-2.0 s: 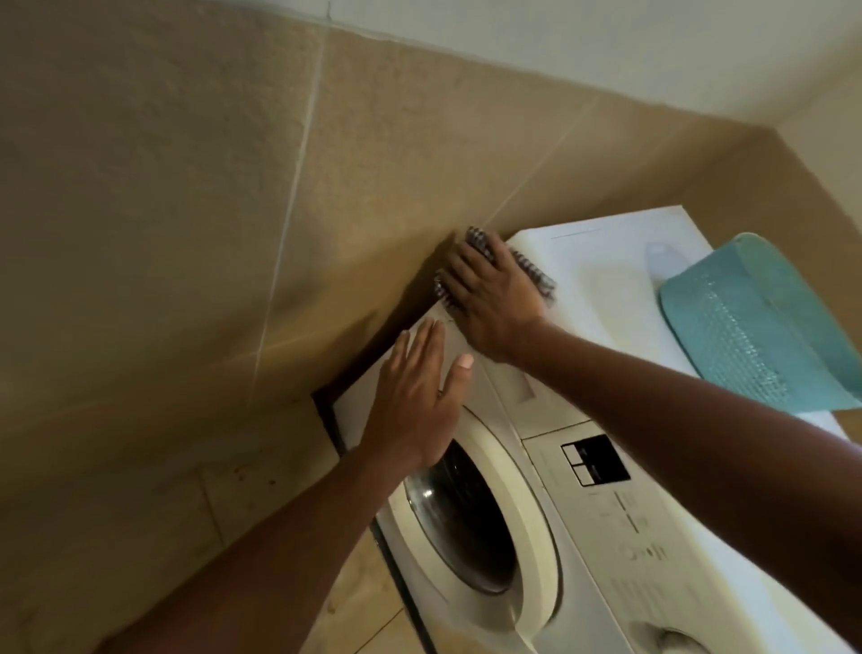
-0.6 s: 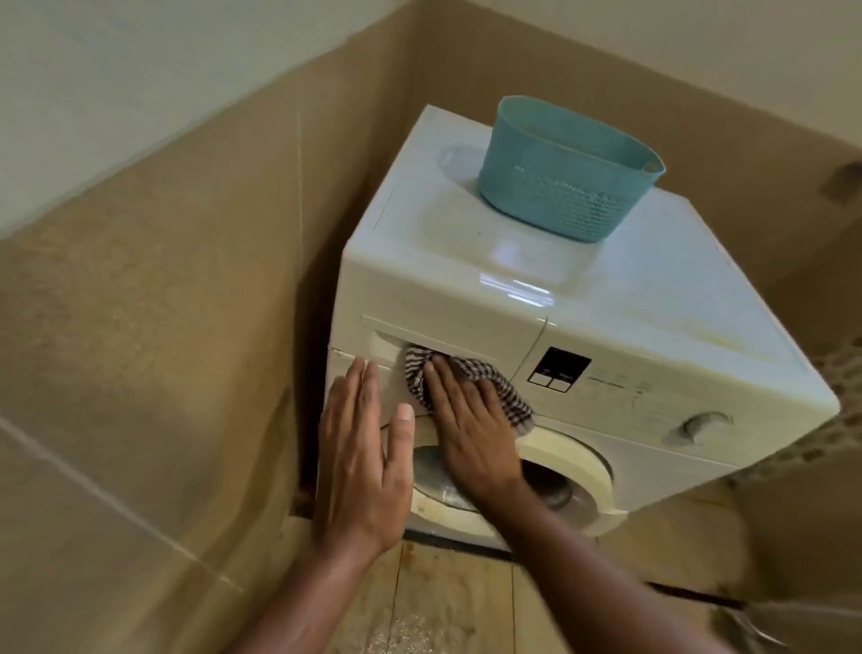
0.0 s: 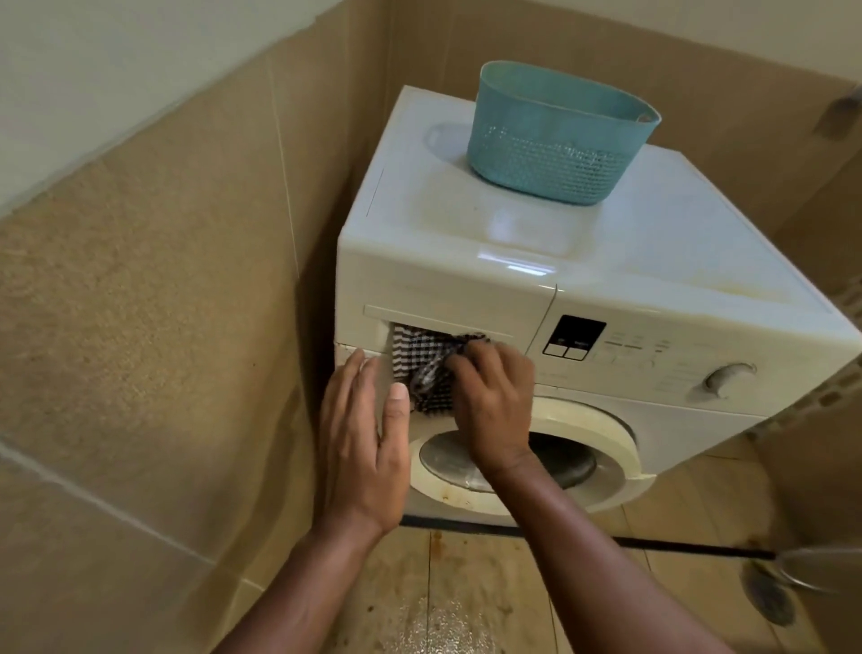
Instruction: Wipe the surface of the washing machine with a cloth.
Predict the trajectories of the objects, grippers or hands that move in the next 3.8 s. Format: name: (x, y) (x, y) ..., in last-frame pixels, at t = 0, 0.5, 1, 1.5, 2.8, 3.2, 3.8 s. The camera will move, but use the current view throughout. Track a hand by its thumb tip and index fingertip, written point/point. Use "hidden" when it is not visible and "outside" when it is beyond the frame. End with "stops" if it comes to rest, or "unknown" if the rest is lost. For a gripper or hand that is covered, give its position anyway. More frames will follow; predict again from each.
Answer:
black and white checkered cloth: (434, 365) (420, 353) (401, 343) (500, 383) (489, 292) (495, 361) (638, 356)
left hand: (395, 388)/(376, 348) (396, 370)/(382, 327) (383, 380)/(370, 340) (393, 397)/(373, 349) (384, 373)/(341, 323) (471, 376)/(439, 316) (670, 374)/(653, 318)
right hand: (461, 367)/(460, 352) (391, 366)/(414, 346) (376, 382)/(405, 339) (539, 373)/(522, 339) (484, 340)/(450, 297) (514, 395)/(477, 367) (578, 396)/(602, 356)

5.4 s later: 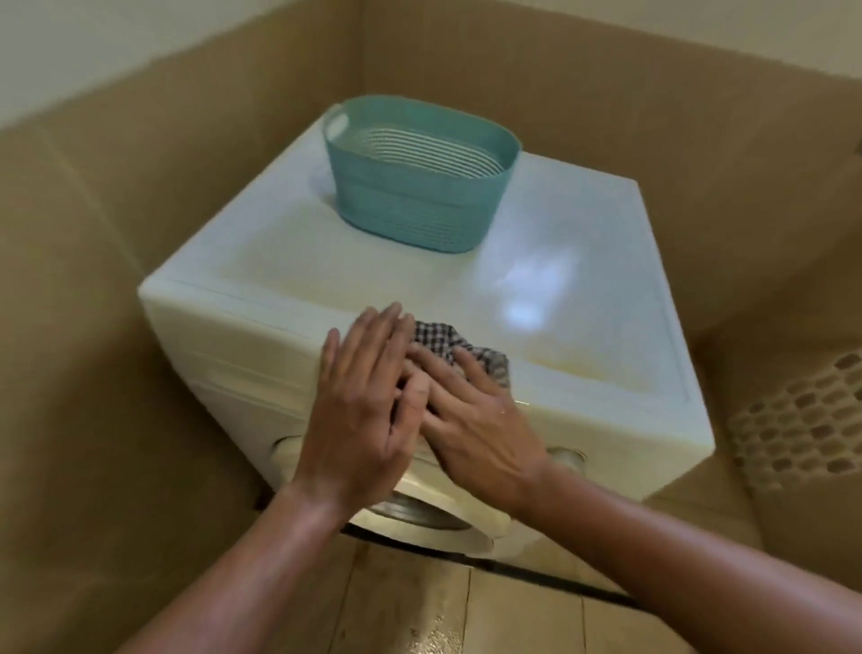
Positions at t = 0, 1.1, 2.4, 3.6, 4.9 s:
black and white checkered cloth: (453, 353) (167, 351) (529, 211) (412, 158) (539, 112)
teal plastic basket: (419, 175) (419, 175) (419, 175) (419, 175) (545, 113)
left hand: (415, 376)/(407, 315) (98, 354)/(156, 343) (484, 162)/(482, 177) (377, 154)/(376, 137) (445, 59)/(443, 66)
right hand: (428, 420)/(391, 374) (122, 402)/(136, 375) (586, 134)/(512, 185) (458, 167)/(453, 158) (683, 129)/(685, 146)

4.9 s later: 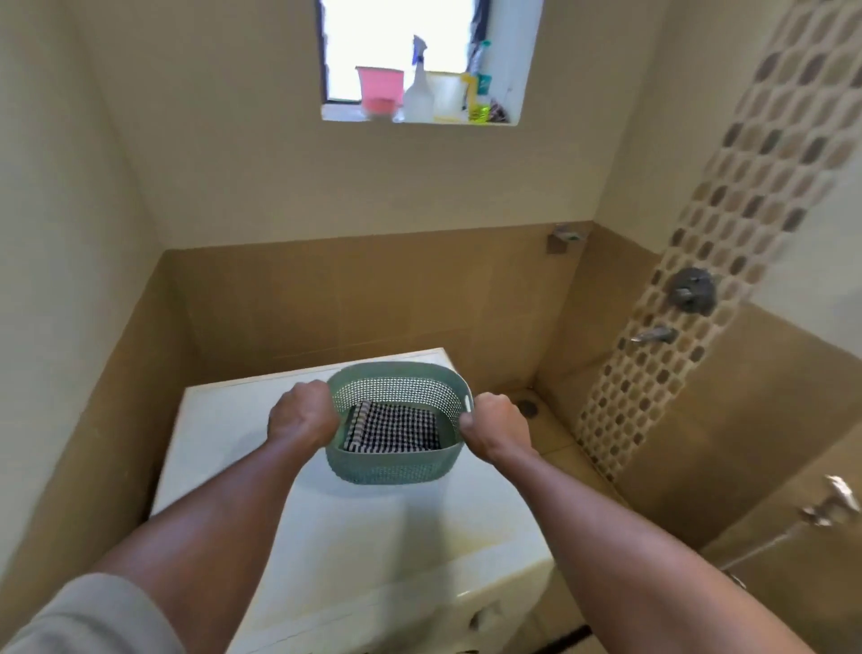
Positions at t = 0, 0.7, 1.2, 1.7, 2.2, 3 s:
black and white checkered cloth: (395, 427) outside hidden hidden hidden hidden
teal plastic basket: (397, 423) outside outside outside outside outside
left hand: (322, 413)/(319, 409) outside outside outside outside outside
right hand: (473, 415)/(478, 424) outside outside outside outside outside

